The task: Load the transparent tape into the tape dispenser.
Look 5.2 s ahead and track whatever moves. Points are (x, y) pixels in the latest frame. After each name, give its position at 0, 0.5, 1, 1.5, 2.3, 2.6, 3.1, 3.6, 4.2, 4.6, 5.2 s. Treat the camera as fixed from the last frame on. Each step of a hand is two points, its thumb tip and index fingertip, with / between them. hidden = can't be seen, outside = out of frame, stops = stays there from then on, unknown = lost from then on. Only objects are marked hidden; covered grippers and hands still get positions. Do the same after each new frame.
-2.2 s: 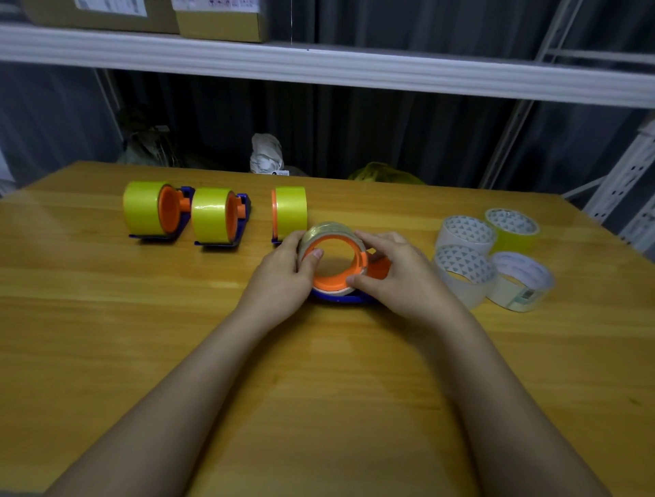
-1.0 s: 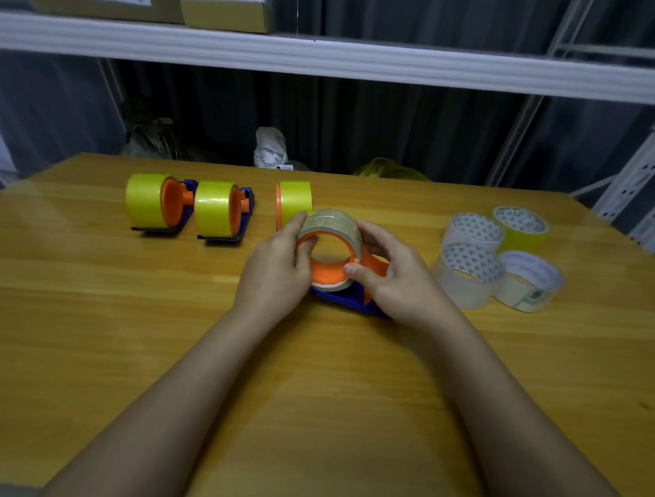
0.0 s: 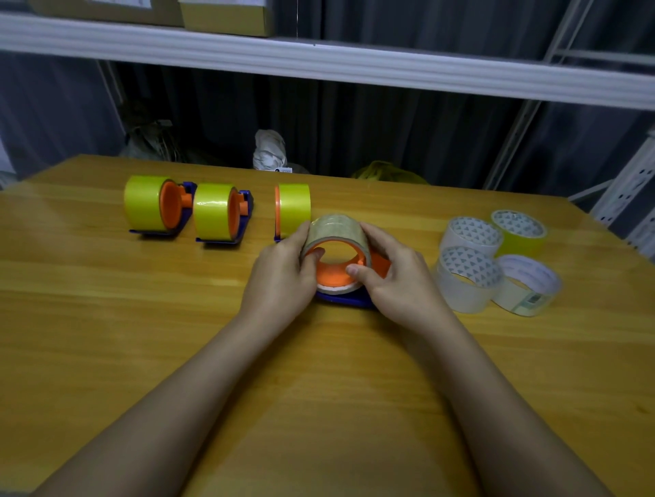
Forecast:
transparent tan tape roll: (336, 251) (336, 252) (334, 253) (341, 249) (354, 241) (344, 241) (339, 251) (339, 251) (338, 251) (343, 245) (346, 242)
orange and blue tape dispenser: (349, 283) (349, 284) (348, 281) (348, 279) (355, 267) (347, 267) (347, 269) (347, 266) (346, 266) (346, 262) (344, 269)
left hand: (318, 241)/(306, 204) (320, 242)/(313, 214) (317, 240)/(309, 217) (331, 233)/(309, 216) (339, 260)/(319, 221) (322, 248)/(310, 218) (322, 255)/(315, 219) (312, 255)/(303, 217) (313, 254)/(302, 215) (320, 244)/(300, 192) (319, 235)/(306, 189)
right hand: (347, 263)/(359, 213) (346, 261)/(359, 215) (350, 270)/(370, 205) (354, 248)/(358, 228) (362, 247)/(367, 222) (358, 244)/(361, 215) (358, 255)/(359, 223) (361, 256)/(361, 219) (357, 250)/(359, 218) (367, 245)/(367, 200) (369, 241)/(368, 204)

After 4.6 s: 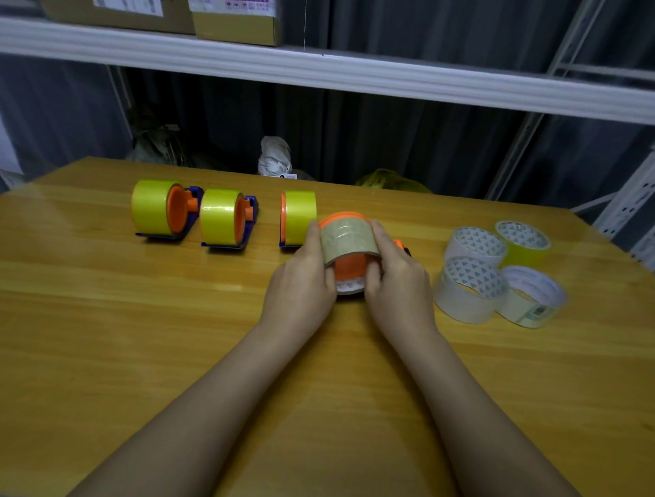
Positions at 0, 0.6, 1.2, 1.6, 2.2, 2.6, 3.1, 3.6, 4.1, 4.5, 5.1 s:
transparent tan tape roll: (349, 253) (352, 250) (360, 239) (350, 233) (346, 233) (351, 237) (351, 246) (349, 255) (346, 244) (354, 247) (339, 253)
orange and blue tape dispenser: (352, 271) (350, 277) (359, 271) (346, 261) (344, 260) (352, 269) (352, 283) (374, 276) (373, 288) (362, 294) (368, 293)
left hand: (326, 252)/(308, 200) (326, 243)/(314, 197) (359, 254)/(331, 220) (332, 235)/(318, 218) (324, 233)/(313, 226) (331, 226)/(321, 198) (325, 229)/(323, 211) (315, 248)/(343, 203) (355, 228)/(331, 188) (366, 247)/(346, 198) (337, 221)/(340, 208)
right hand: (373, 254)/(374, 209) (375, 250)/(375, 213) (378, 238)/(386, 218) (348, 250)/(371, 212) (349, 242)/(372, 205) (377, 233)/(380, 200) (368, 233)/(374, 209) (381, 229)/(373, 216) (375, 234)/(372, 241) (386, 212)/(363, 211) (383, 225)/(371, 215)

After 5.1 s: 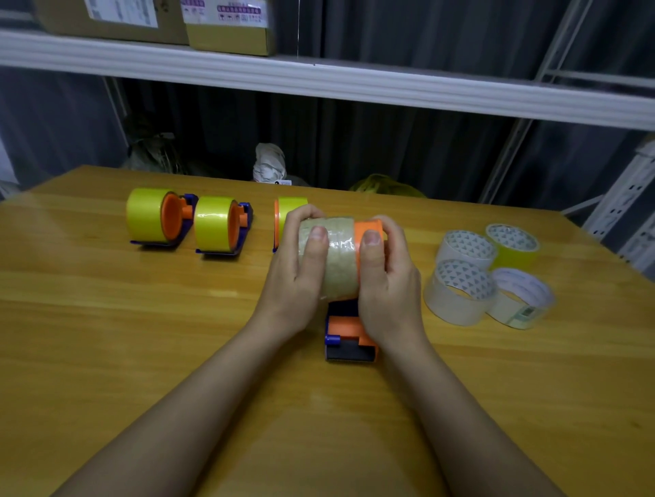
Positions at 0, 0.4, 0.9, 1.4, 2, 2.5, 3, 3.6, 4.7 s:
transparent tan tape roll: (330, 258) (324, 255) (338, 261) (323, 262) (340, 258) (306, 247) (297, 243) (362, 224) (589, 281)
orange and blue tape dispenser: (358, 297) (362, 279) (361, 308) (360, 292) (366, 305) (368, 283) (356, 289) (357, 281) (357, 281)
left hand: (326, 227)/(330, 214) (307, 196)/(341, 211) (362, 276)/(340, 217) (331, 218)/(332, 221) (369, 288)/(339, 202) (303, 213)/(302, 209) (303, 220)/(287, 204) (374, 198)/(350, 171) (506, 241)/(491, 235)
right hand: (371, 230)/(361, 220) (362, 239)/(373, 206) (372, 220)/(342, 244) (374, 234)/(368, 218) (380, 219)/(353, 241) (400, 211)/(380, 223) (368, 238)/(387, 227) (396, 214)/(389, 196) (569, 255)/(598, 243)

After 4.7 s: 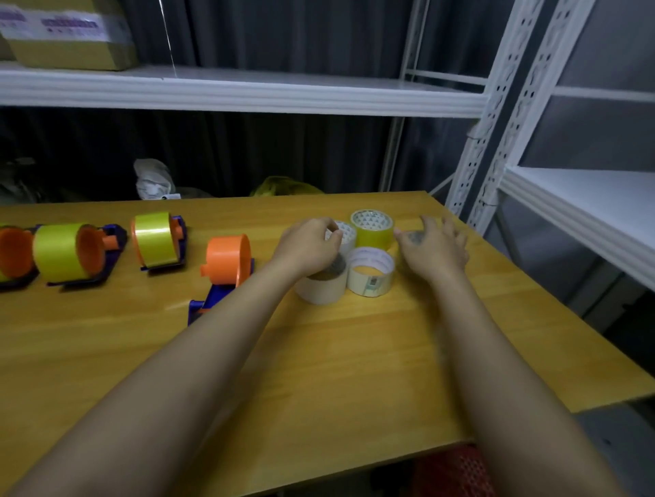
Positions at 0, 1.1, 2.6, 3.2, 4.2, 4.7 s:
orange and blue tape dispenser: (223, 277) (222, 286) (179, 230) (186, 224) stops
yellow tape roll: (370, 230) (314, 183) (211, 259) (209, 265) (206, 260) (203, 263)
left hand: (341, 225)/(336, 222) (225, 252)/(233, 250) (161, 227)/(178, 238) (163, 229)/(191, 241) (170, 234)/(183, 240) (144, 222)/(200, 224)
right hand: (398, 228)/(423, 214) (318, 187)/(320, 187) (186, 299)/(218, 215) (180, 276)/(220, 228) (173, 290)/(224, 220) (172, 271)/(206, 229)

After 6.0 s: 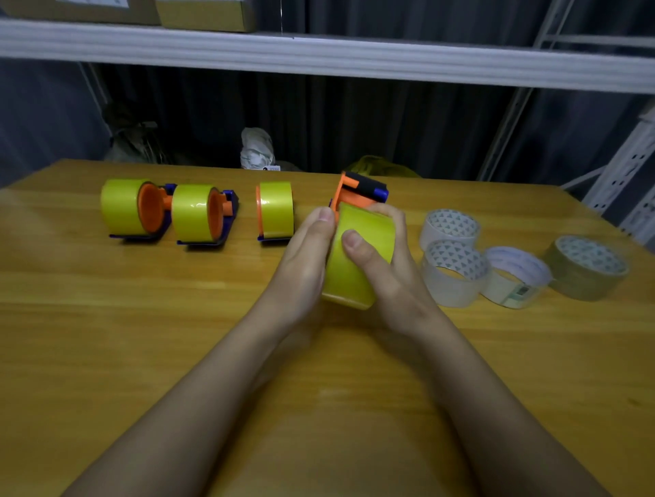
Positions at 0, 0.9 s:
orange and blue tape dispenser: (349, 220) (335, 270)
right hand: (342, 238)/(355, 208) (319, 271)/(354, 206)

